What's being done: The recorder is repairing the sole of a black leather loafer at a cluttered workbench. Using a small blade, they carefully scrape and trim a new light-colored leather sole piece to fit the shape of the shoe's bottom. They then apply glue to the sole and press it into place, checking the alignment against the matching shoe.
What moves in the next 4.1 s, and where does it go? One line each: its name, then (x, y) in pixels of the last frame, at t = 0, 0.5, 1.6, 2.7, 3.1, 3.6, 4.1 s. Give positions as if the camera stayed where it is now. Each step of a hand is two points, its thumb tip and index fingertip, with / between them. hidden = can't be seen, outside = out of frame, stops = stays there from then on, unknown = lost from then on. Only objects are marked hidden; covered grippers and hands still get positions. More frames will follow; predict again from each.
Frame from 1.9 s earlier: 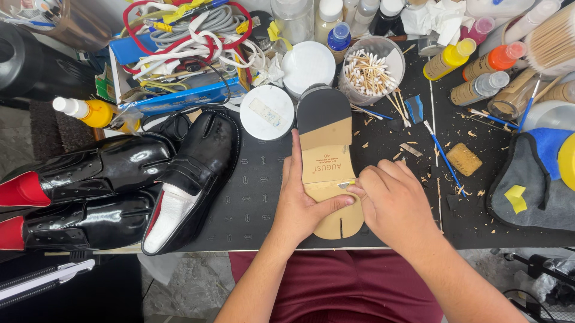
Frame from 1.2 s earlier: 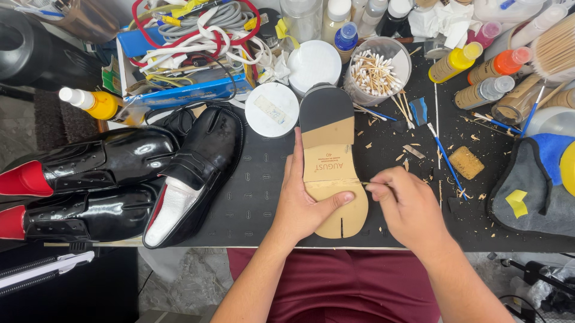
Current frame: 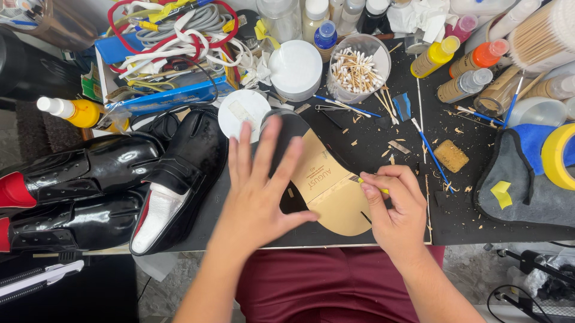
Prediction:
small yellow craft knife: (377, 187) (365, 171) (347, 159) (343, 175) (342, 175) (343, 177) (342, 195)
left hand: (315, 218)/(299, 139) (293, 195)/(310, 146) (293, 206)/(296, 150) stops
right hand: (365, 184)/(365, 176) (367, 173)/(367, 166) (346, 160)/(344, 157) (345, 175)/(346, 174) (345, 176)/(346, 175) (352, 179)/(351, 179) (351, 193)/(349, 194)

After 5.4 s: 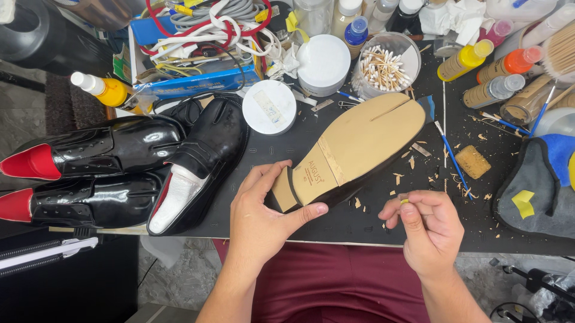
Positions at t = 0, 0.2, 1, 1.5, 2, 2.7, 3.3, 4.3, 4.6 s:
black leather loafer with tan sole: (341, 160) (341, 159) (344, 164) (326, 169) (320, 171) (320, 168) (319, 164) stops
small yellow craft knife: (404, 202) (404, 201) (397, 202) (396, 223) (390, 207) (386, 200) (358, 193) (354, 190) (353, 188)
left hand: (326, 211)/(287, 165) (327, 211)/(288, 165) (327, 215)/(293, 170) (298, 190)/(301, 170) (292, 197)/(296, 202) (305, 207)/(277, 156) (313, 202)/(281, 153) stops
right hand: (407, 208)/(410, 198) (406, 207)/(409, 198) (399, 209)/(401, 199) (395, 218)/(402, 212) (388, 208)/(390, 201) (388, 195)/(387, 189) (361, 194)/(356, 195) (356, 192)/(352, 190) (354, 191)/(348, 196)

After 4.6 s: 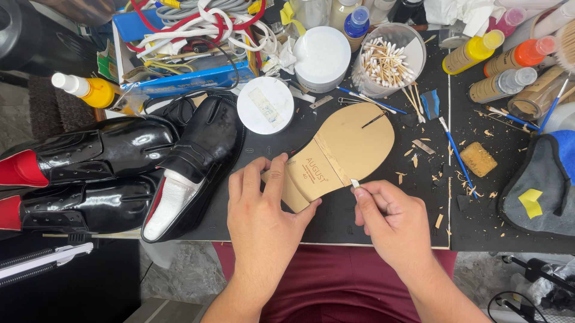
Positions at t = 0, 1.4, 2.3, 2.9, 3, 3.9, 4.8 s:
small yellow craft knife: (358, 188) (360, 207) (358, 209) (352, 192) (358, 210) (354, 187) (353, 191)

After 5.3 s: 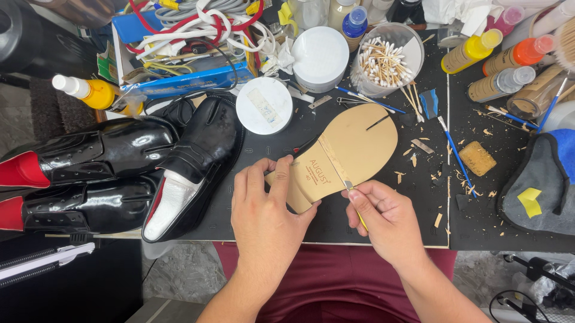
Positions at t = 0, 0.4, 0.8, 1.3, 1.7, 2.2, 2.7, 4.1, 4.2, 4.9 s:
black leather loafer with tan sole: (324, 161) (323, 158) (313, 143) (332, 182) (330, 188) (322, 170) stops
small yellow craft knife: (358, 210) (364, 204) (388, 193) (388, 192) (379, 201) (421, 176) (411, 173) stops
small blue sandpaper piece: (429, 103) (429, 103) (429, 103) (429, 103) (429, 103) (429, 103) (438, 96) (335, 176) (334, 167) (334, 156)
left hand: (313, 206)/(287, 157) (308, 201)/(282, 152) (303, 189)/(268, 138) (317, 210)/(290, 173) (323, 214)/(298, 179) (300, 208)/(298, 148) (298, 208)/(307, 147) (300, 207)/(303, 149) (299, 208)/(306, 151) (300, 203)/(308, 150)
right hand: (353, 193)/(343, 196) (367, 191)/(353, 195) (369, 196)/(367, 176) (354, 190)/(359, 171) (354, 197)/(351, 184) (410, 187)/(418, 165) (437, 105)/(447, 96) (341, 175)/(346, 175) (342, 169)/(348, 169) (343, 156)/(349, 159)

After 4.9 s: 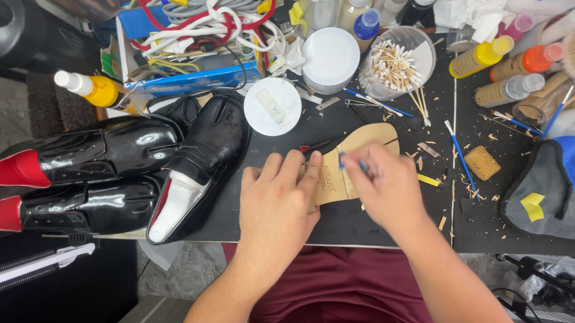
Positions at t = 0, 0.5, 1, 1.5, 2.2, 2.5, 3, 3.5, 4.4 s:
black leather loafer with tan sole: (329, 172) (328, 170) (335, 167) (347, 181) (331, 187) (324, 189) (338, 189) (346, 175) (333, 162)
small blue sandpaper piece: (344, 161) (343, 149) (367, 224) (433, 191) (414, 181) (421, 178) (432, 171) (443, 169) hidden
left hand: (308, 206)/(316, 154) (307, 208)/(316, 152) (309, 206)/(317, 151) (320, 223)/(316, 176) (330, 179)/(325, 173) (263, 194)/(255, 197) (288, 221)/(256, 197) (308, 236)/(275, 200) (116, 189)/(83, 181)
right hand: (349, 159)/(355, 163) (343, 150)/(349, 152) (369, 224)/(372, 219) (433, 183)/(439, 176) (423, 175)/(430, 174) (431, 174)/(438, 172) (442, 170)/(441, 166) (447, 167)/(459, 167) (348, 180)/(339, 140)

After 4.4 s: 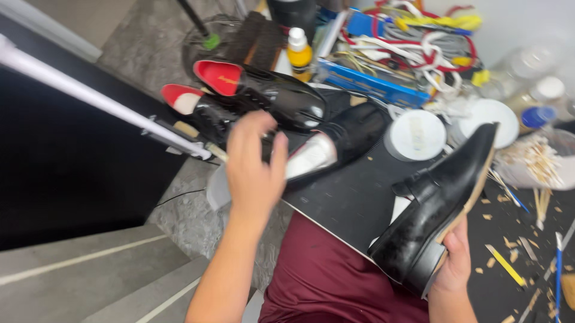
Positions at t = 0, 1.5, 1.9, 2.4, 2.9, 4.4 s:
black leather loafer with tan sole: (436, 211) (426, 175) (426, 178) (419, 180) (427, 177) (417, 181)
black patent shoe with red lining: (265, 93) (344, 156) (343, 153) stops
left hand: (281, 140)/(269, 122) (299, 159)/(312, 165) (296, 157)/(308, 162) (292, 157)/(305, 160) (293, 158)/(307, 160) (288, 161)/(299, 162)
right hand: (450, 234)/(448, 196) (408, 211)/(444, 171) (406, 213)/(448, 173) (405, 214)/(444, 176) (411, 214)/(452, 177) (403, 215)/(433, 176)

